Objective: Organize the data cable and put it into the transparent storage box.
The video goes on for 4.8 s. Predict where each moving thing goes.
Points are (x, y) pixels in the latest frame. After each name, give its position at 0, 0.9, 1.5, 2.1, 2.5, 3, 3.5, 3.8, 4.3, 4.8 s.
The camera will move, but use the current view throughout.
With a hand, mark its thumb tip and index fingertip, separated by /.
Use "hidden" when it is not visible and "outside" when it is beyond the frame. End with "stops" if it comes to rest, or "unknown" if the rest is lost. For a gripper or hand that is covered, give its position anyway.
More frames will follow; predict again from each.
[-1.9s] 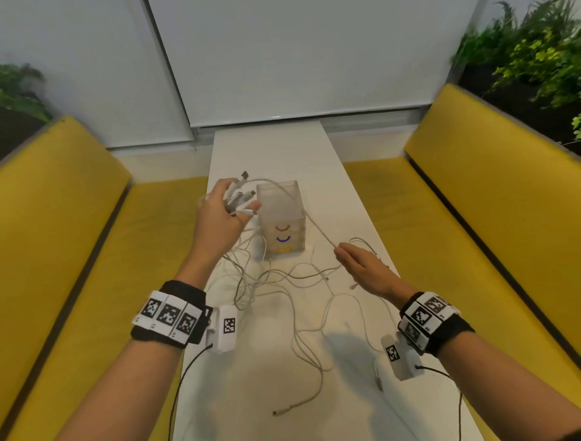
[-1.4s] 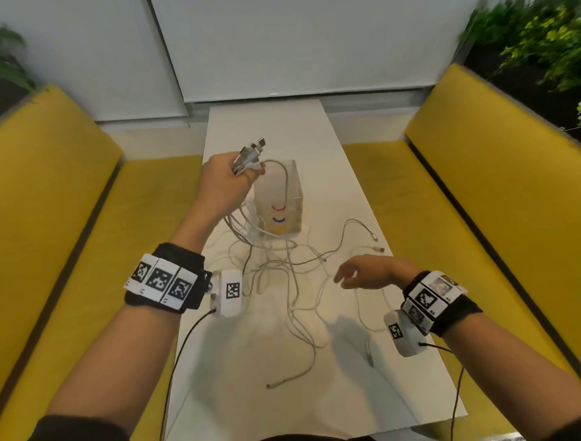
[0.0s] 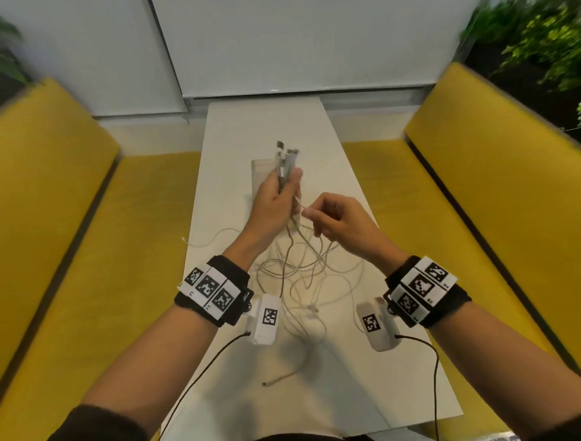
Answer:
bundle of white data cables: (292, 250) (261, 246) (233, 252) (238, 254) (253, 252) (287, 240) (265, 223) (239, 202) (253, 207) (239, 205)
left hand: (298, 170)/(301, 187) (224, 131)/(229, 149) (143, 85)/(125, 73) (181, 100)/(175, 94) (229, 121)/(228, 121) (314, 172)/(317, 173) (251, 125)/(257, 126) (197, 83)/(194, 71) (188, 87)/(191, 85) (171, 66)/(183, 67)
right hand: (307, 210)/(311, 221) (316, 293)/(310, 289) (347, 343)/(346, 339) (374, 310)/(374, 307) (385, 204)/(381, 207) (315, 173)/(319, 158) (287, 211)/(285, 216) (277, 234)/(279, 230) (273, 230)/(277, 239) (250, 266)/(248, 273)

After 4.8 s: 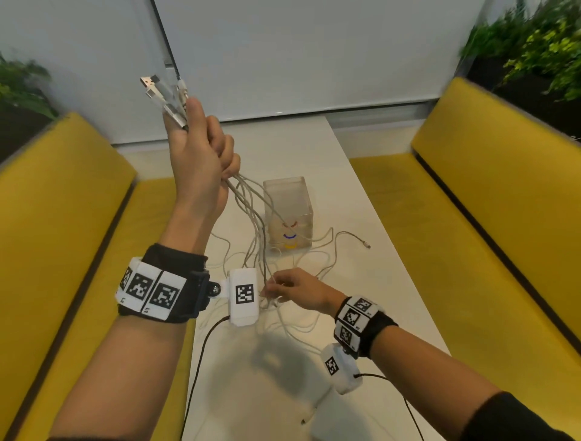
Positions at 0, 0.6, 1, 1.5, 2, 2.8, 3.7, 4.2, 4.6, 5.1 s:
bundle of white data cables: (256, 227) (231, 233) (293, 258) (295, 258) (304, 227) (302, 196) (288, 231) (294, 246) (334, 250) (329, 223)
left hand: (195, 105)/(205, 104) (188, 97)/(196, 99) (318, 193)/(316, 199) (302, 173)/(305, 194) (287, 144)/(272, 167) (192, 57)/(200, 96) (252, 130)/(251, 158) (297, 178)/(262, 196) (328, 226)/(293, 269) (294, 204)/(297, 228)
right hand: (267, 286)/(265, 294) (357, 239)/(369, 245) (332, 201)/(318, 202) (304, 249)/(312, 192) (295, 245)/(317, 264) (366, 234)/(383, 250) (298, 287)/(310, 210) (266, 252)/(297, 265) (306, 244)/(309, 241) (310, 205)/(297, 186)

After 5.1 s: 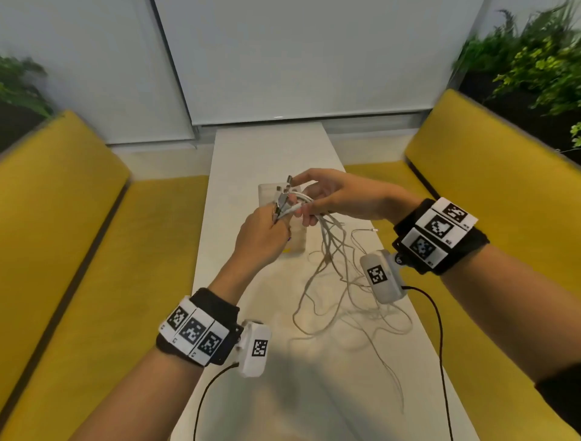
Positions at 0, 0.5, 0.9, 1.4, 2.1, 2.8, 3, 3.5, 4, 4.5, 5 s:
bundle of white data cables: (322, 227) (309, 210) (289, 170) (335, 218) (306, 210) (284, 206) (284, 211) (312, 220) (312, 234) (286, 206) (281, 210)
left hand: (289, 208)/(291, 231) (278, 129)/(302, 154) (255, 61)/(307, 63) (339, 212)/(345, 232) (287, 173)/(293, 210) (284, 152)/(284, 177) (289, 151)/(280, 179) (314, 240)/(295, 233) (304, 251)/(297, 255) (282, 212)/(285, 222) (290, 205)/(291, 211)
right hand: (304, 210)/(292, 190) (286, 188)/(281, 199) (281, 200)/(307, 206) (313, 217)/(311, 223) (292, 168)/(292, 201) (278, 214)/(275, 213) (277, 222)/(295, 248) (302, 233)/(307, 237) (289, 222)/(286, 221) (283, 199)/(286, 198) (291, 195)/(281, 185)

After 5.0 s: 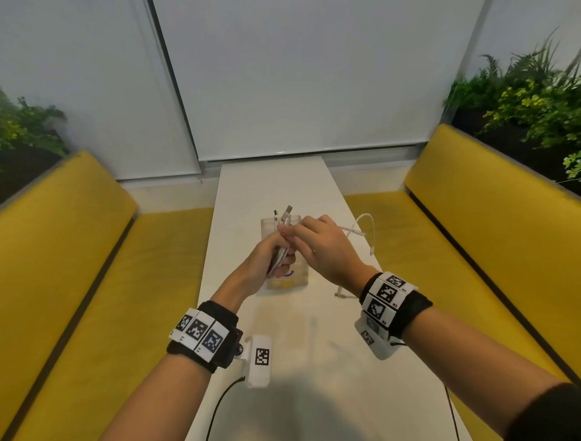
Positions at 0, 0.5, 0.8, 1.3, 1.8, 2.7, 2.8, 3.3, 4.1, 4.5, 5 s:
bundle of white data cables: (281, 250) (274, 243) (268, 243) (290, 249) (308, 297) (294, 286) (294, 281) (306, 255) (324, 237) (344, 229) (328, 236)
left hand: (290, 245)/(292, 250) (262, 208)/(277, 228) (257, 204)/(271, 238) (295, 226)/(281, 265) (323, 289)/(299, 309) (319, 310)/(306, 311) (322, 312)/(308, 302) (314, 248)/(298, 216) (320, 284)/(320, 280) (333, 308)/(320, 288) (307, 230)/(310, 234)
right hand: (291, 235)/(282, 225) (274, 260)/(277, 269) (267, 265)/(277, 278) (282, 302)/(283, 291) (314, 288)/(318, 294) (294, 276)/(300, 306) (296, 275)/(304, 298) (313, 248)/(317, 260) (336, 231)/(328, 247) (354, 231)/(336, 244) (332, 243)/(308, 247)

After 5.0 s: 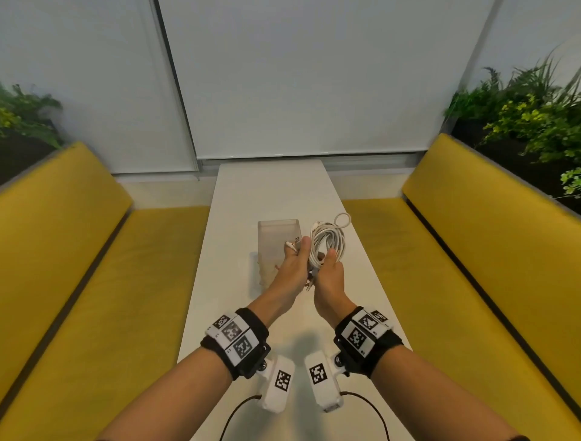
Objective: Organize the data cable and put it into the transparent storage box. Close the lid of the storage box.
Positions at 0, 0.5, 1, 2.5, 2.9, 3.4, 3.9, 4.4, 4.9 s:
bundle of white data cables: (327, 243) (301, 241) (290, 244) (249, 287) (252, 281) (284, 265) (292, 273) (291, 272) (289, 266)
clear storage box drawer with red handle: (273, 264) hidden hidden (280, 262) (284, 267) (290, 272) (294, 280) (296, 279) (299, 278)
left hand: (306, 237)/(308, 240) (296, 235)/(302, 244) (282, 239)/(294, 261) (232, 274)/(240, 305) (237, 267)/(245, 297) (286, 269)/(273, 259) (289, 291)/(279, 280) (284, 283)/(280, 273) (282, 279)/(281, 282)
right hand: (330, 250)/(306, 253) (307, 247)/(295, 254) (295, 258)/(293, 252) (277, 268)/(278, 270) (277, 275)/(280, 279) (283, 290)/(284, 289) (287, 301)/(286, 292) (288, 297)/(287, 293) (292, 306)/(289, 298)

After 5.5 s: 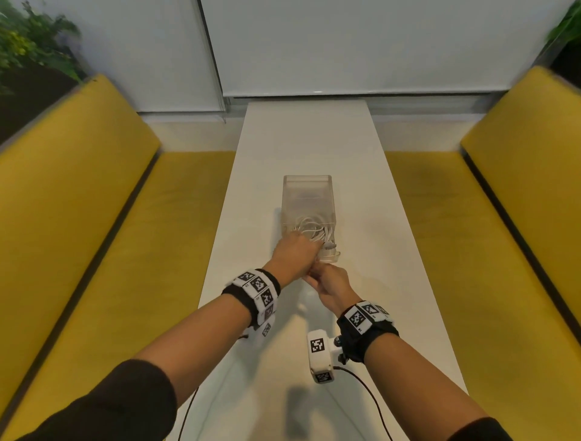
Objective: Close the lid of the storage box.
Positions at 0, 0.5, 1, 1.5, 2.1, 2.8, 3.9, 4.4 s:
bundle of white data cables: (312, 231) (314, 228) (310, 228) (310, 225) (310, 223) (310, 216) (309, 210) (309, 210)
clear storage box drawer with red handle: (320, 249) (318, 247) (313, 245) (316, 246) (318, 241) (317, 233) (310, 230) (310, 228)
left hand: (311, 250)/(317, 240) (308, 245)/(313, 225) (295, 249)/(302, 241) (303, 248)/(307, 249) (320, 256)/(317, 235) (318, 256)/(329, 231) (293, 244)/(293, 218) (299, 249)/(307, 237)
right hand: (308, 268)/(308, 259) (309, 264)/(308, 259) (308, 264)/(306, 262) (310, 265)/(309, 262) (313, 265)/(310, 256) (313, 259)/(313, 252) (310, 245)/(310, 243) (310, 242)/(307, 242)

